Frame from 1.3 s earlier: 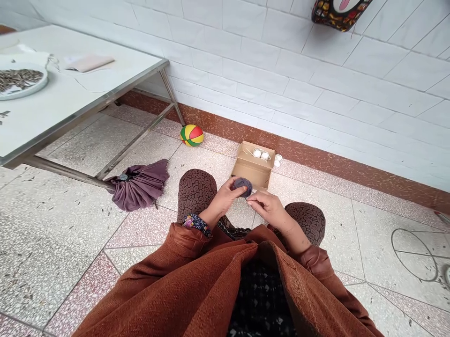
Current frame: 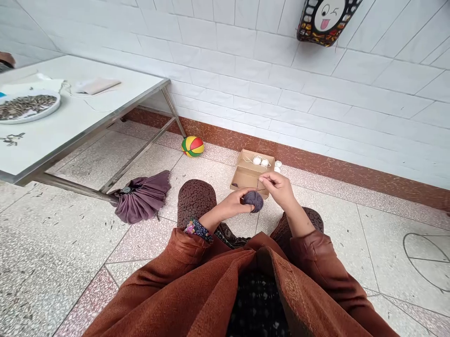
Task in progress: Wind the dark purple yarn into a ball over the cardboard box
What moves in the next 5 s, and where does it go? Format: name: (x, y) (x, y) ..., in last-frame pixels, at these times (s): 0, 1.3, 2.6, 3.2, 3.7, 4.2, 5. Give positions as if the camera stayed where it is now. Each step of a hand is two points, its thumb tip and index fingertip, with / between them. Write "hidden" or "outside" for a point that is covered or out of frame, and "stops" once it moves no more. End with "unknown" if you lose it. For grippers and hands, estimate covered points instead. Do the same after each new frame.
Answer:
large dark purple yarn ball: (253, 201) (248, 175) (251, 172) (245, 173) (251, 172) (247, 174) (242, 172)
left hand: (255, 209)/(258, 191) (250, 176)/(252, 171) (250, 171)/(254, 163) (248, 175)/(247, 167) (250, 173)/(254, 165) (251, 175)/(250, 168) (240, 170)/(243, 166)
right hand: (259, 179)/(258, 183) (251, 158)/(251, 162) (255, 167)/(255, 173) (253, 181)/(252, 185) (255, 176)/(252, 178) (251, 181)/(249, 185) (252, 182)/(250, 186)

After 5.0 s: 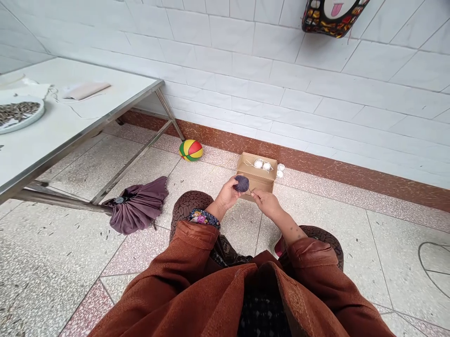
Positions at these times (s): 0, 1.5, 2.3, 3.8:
large dark purple yarn ball: (241, 183) (248, 207) (239, 195) (249, 208)
left hand: (239, 182)/(243, 176) (248, 207)/(254, 190) (241, 197)/(238, 188) (248, 214)/(249, 197)
right hand: (252, 194)/(250, 197) (253, 191)/(252, 195) (247, 224)/(244, 224) (251, 214)/(251, 219)

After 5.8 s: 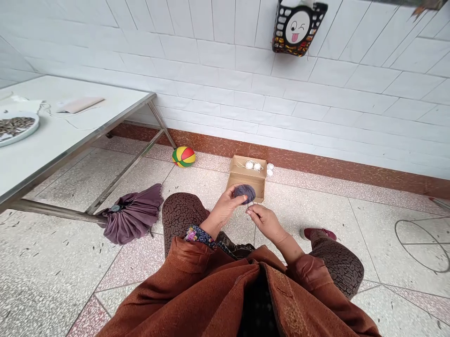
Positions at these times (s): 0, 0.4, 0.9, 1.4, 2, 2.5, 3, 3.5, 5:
large dark purple yarn ball: (245, 194) (253, 204) (235, 191) (253, 203) (242, 184) (261, 200) (245, 193) (258, 202) (243, 197)
left hand: (247, 197)/(246, 187) (255, 211)/(252, 187) (237, 191)/(234, 187) (255, 207)/(253, 192) (244, 185)/(240, 179) (259, 202)/(261, 185) (247, 193)/(244, 188) (255, 204)/(260, 193) (246, 199)/(243, 191)
right hand: (248, 212)/(246, 217) (256, 190)/(255, 194) (246, 216)/(244, 220) (260, 171)/(258, 177) (242, 201)/(241, 206) (263, 187)/(262, 192) (249, 207)/(248, 211) (260, 197)/(260, 202) (253, 214)/(251, 217)

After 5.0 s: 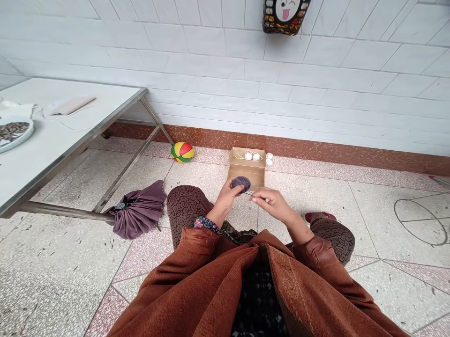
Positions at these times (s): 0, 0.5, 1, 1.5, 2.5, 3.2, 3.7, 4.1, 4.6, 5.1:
large dark purple yarn ball: (241, 184) (248, 186) (246, 188) (247, 186) (255, 197) (241, 183) (252, 199) (248, 190) (246, 193) (247, 188)
left hand: (244, 186)/(241, 179) (248, 187)/(249, 179) (250, 192)/(248, 180) (245, 185)/(248, 179) (253, 195)/(255, 180) (241, 185)/(241, 176) (254, 203)/(254, 182) (247, 193)/(251, 177) (249, 196)/(250, 185) (243, 190)/(249, 176)
right hand: (251, 199)/(250, 202) (254, 192)/(255, 197) (256, 194)/(254, 198) (250, 199)/(250, 204) (257, 179)/(256, 185) (248, 204)/(248, 208) (257, 177)/(256, 180) (252, 197)/(250, 200) (255, 192)/(253, 195) (253, 195)/(252, 198)

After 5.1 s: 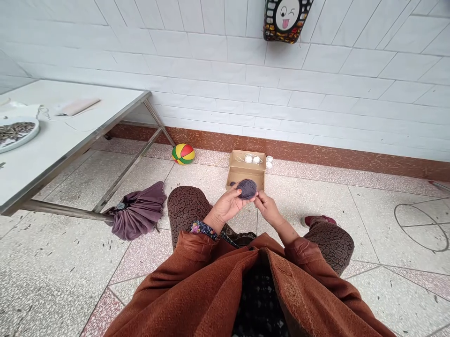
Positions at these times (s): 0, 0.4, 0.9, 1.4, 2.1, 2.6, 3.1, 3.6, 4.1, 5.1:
large dark purple yarn ball: (247, 189) (242, 189) (256, 203) (243, 191) (253, 197) (241, 190) (255, 201) (243, 189) (252, 193) (254, 199)
left hand: (243, 191)/(249, 178) (245, 190)/(242, 183) (253, 198)/(258, 185) (244, 191)/(244, 185) (249, 196)/(257, 187) (243, 190)/(242, 183) (250, 198)/(257, 186) (243, 188)/(243, 184) (248, 191)/(253, 184) (250, 194)/(256, 183)
right hand: (253, 197)/(252, 200) (256, 206)/(256, 209) (256, 190)/(257, 195) (256, 209)/(256, 213) (255, 200)/(255, 205) (257, 210)/(254, 212) (257, 188)/(256, 194) (260, 201)/(256, 203) (253, 191)/(253, 196) (257, 189)/(256, 197)

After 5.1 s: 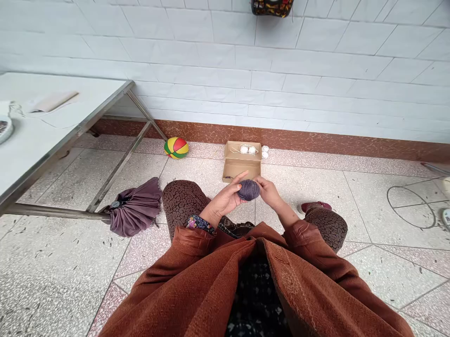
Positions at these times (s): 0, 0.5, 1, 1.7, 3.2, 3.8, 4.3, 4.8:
large dark purple yarn ball: (248, 190) (238, 181) (245, 186) (249, 196) (240, 182) (251, 197) (238, 182) (252, 195)
left hand: (244, 185)/(250, 174) (239, 181)/(237, 175) (238, 184)/(246, 176) (246, 192)/(250, 177) (237, 183)/(238, 177) (248, 195)/(251, 179) (236, 182)/(235, 178) (252, 200)/(252, 185)
right hand: (251, 180)/(251, 188) (253, 204)/(250, 206) (251, 182)/(251, 189) (254, 179)/(253, 182) (249, 198)/(251, 202) (256, 180)/(255, 182) (250, 197)/(250, 202) (253, 186)/(253, 188)

